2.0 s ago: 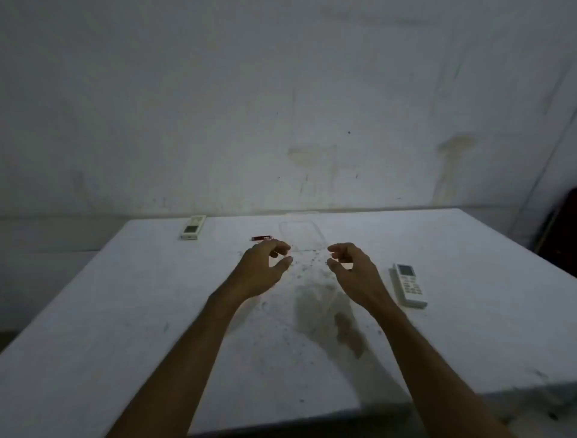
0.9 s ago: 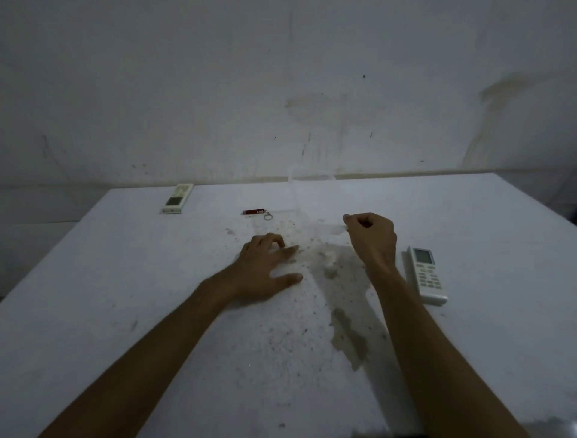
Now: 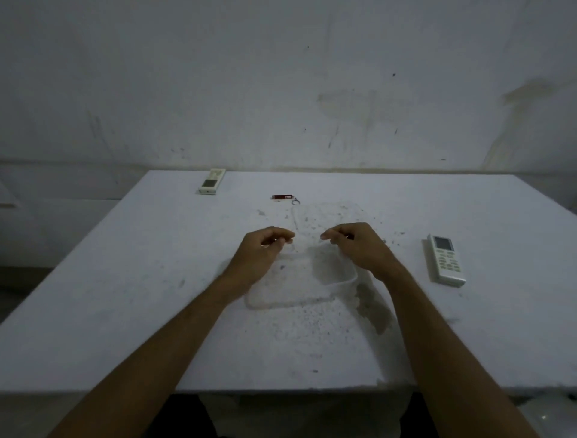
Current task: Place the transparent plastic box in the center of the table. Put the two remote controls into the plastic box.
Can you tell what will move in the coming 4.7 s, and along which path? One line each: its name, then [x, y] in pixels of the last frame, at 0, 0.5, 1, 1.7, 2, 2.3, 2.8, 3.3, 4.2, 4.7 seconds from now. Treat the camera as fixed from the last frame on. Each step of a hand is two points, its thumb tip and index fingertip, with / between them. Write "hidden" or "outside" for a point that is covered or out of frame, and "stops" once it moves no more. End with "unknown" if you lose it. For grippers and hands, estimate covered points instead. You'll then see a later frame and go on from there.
transparent plastic box: [303, 268] [292, 277] [292, 277] [292, 277] [292, 277] [289, 279] [295, 281] [302, 286] stops
white remote control: [445, 259] [445, 254] [422, 258] [312, 272] [299, 263] [297, 283] [304, 286] stops
cream remote control: [212, 181] [212, 181] [212, 181] [212, 181] [212, 181] [212, 181] [212, 181] [216, 178] [240, 184] [300, 221]
left hand: [280, 241]/[291, 237] [379, 264]/[375, 253] [418, 331]/[416, 295] [288, 279]/[285, 245] [275, 309]/[258, 236] [279, 306]/[266, 248] [278, 309]/[267, 244] [233, 187]/[222, 180] [248, 186]/[232, 184] [303, 233]/[296, 211]
right hand: [332, 230]/[322, 236] [424, 254]/[460, 247] [428, 271]/[442, 258] [328, 290]/[324, 254] [303, 267]/[304, 247] [303, 285]/[298, 270] [308, 267]/[296, 262] [260, 221]/[261, 204] [271, 178]/[271, 189] [331, 209]/[322, 202]

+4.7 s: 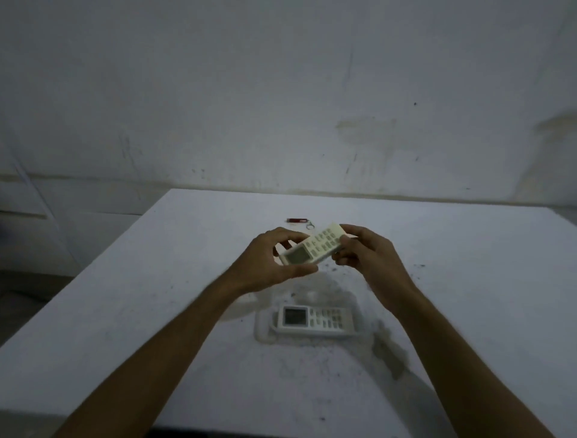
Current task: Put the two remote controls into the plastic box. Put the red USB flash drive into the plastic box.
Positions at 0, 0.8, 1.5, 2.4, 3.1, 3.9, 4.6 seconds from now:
transparent plastic box: [311, 316] [311, 316] [311, 316] [321, 308] [321, 300] [315, 301] [315, 301]
white remote control: [315, 319] [315, 319] [315, 319] [315, 319] [321, 306] stops
cream remote control: [313, 247] [314, 275] [325, 277] [321, 292] [322, 285] stops
left hand: [315, 261]/[309, 237] [324, 243]/[327, 231] [321, 286]/[325, 258] [309, 331]/[308, 288] [313, 320]/[301, 263] [287, 229]/[282, 221] [292, 218]/[296, 212]
right hand: [346, 237]/[337, 229] [333, 250]/[328, 236] [369, 272]/[375, 262] [367, 289]/[359, 277] [340, 299]/[351, 273] [359, 248]/[356, 252] [371, 243]/[367, 243]

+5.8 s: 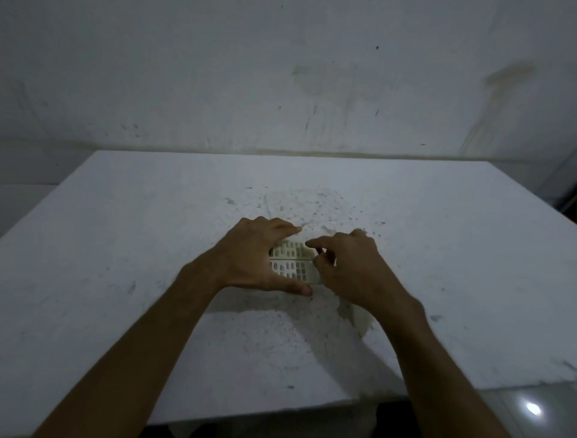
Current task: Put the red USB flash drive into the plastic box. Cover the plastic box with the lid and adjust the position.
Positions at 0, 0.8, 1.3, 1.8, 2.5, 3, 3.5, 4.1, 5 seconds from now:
transparent plastic box: [287, 265] [282, 264] [281, 266] [281, 266] [281, 266] [281, 266] [281, 266] [284, 264] [281, 253]
transparent plastic lid: [304, 208] [304, 208] [304, 208] [302, 206] [292, 204] [291, 252] [292, 256] [289, 256] [285, 247]
left hand: [308, 288]/[300, 228] [298, 284]/[298, 225] [254, 196]/[261, 207] [251, 181]/[270, 197] [235, 192]/[248, 190] [236, 213]/[245, 210] [247, 225]/[253, 213] [243, 230]/[252, 207] [310, 269]/[297, 216]
right hand: [314, 251]/[307, 234] [316, 263]/[314, 246] [341, 209]/[348, 209] [347, 196]/[349, 195] [343, 196]/[343, 191] [344, 240]/[344, 213] [340, 240]/[339, 222] [336, 246]/[341, 227] [335, 257]/[335, 246]

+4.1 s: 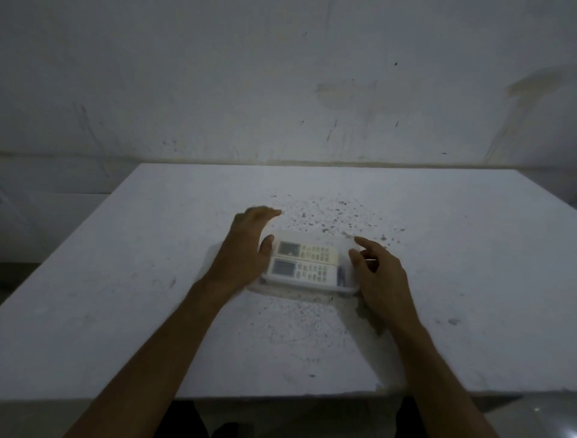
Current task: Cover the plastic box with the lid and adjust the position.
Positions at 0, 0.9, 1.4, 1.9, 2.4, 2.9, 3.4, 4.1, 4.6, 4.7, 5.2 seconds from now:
transparent plastic box: [307, 266] [303, 256] [307, 256] [305, 255] [305, 255] [303, 258] [295, 259] [293, 255] [300, 255] [307, 250] [325, 239]
transparent plastic lid: [311, 258] [308, 250] [309, 250] [308, 249] [306, 249] [304, 252] [296, 254] [292, 250] [300, 250] [306, 246] [327, 234]
left hand: [269, 234]/[278, 213] [331, 270]/[319, 222] [331, 269]/[319, 221] [330, 269]/[318, 223] [330, 266]/[319, 221] [308, 269]/[293, 224] [306, 258]/[283, 219] [290, 267]/[269, 219] [283, 263]/[269, 220] [290, 256]/[277, 218] [299, 232]/[296, 213]
right hand: [356, 250]/[361, 233] [354, 260]/[354, 250] [344, 238]/[343, 234] [338, 231]/[337, 237] [327, 223]/[329, 230] [331, 224]/[332, 225] [332, 249]/[348, 234] [314, 249]/[325, 224] [313, 250]/[326, 224] [327, 248]/[355, 219] [345, 235]/[368, 217]

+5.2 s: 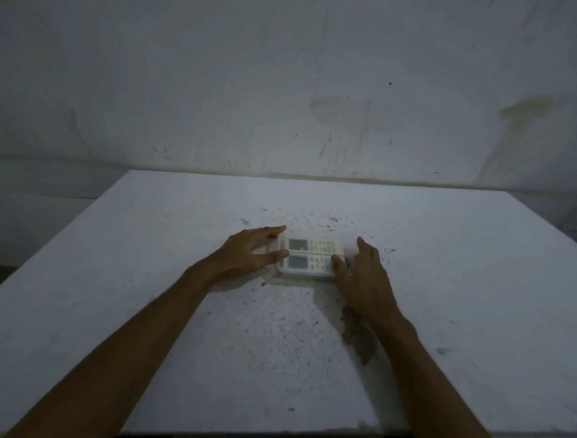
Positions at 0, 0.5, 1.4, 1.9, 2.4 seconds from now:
transparent plastic box: [314, 257] [315, 259] [266, 226] [258, 196] [257, 180]
transparent plastic lid: [315, 253] [316, 254] [267, 221] [260, 191] [259, 176]
white remote control: [311, 264] [311, 264] [265, 231] [260, 198] [257, 184]
cream remote control: [314, 247] [314, 247] [264, 217] [260, 187] [258, 175]
left hand: [286, 250]/[285, 229] [289, 226]/[283, 235] [267, 233]/[236, 205] [231, 211]/[216, 194] [231, 210]/[216, 194]
right hand: [334, 255]/[358, 237] [335, 255]/[360, 237] [286, 230]/[298, 215] [268, 205]/[279, 194] [264, 190]/[278, 175]

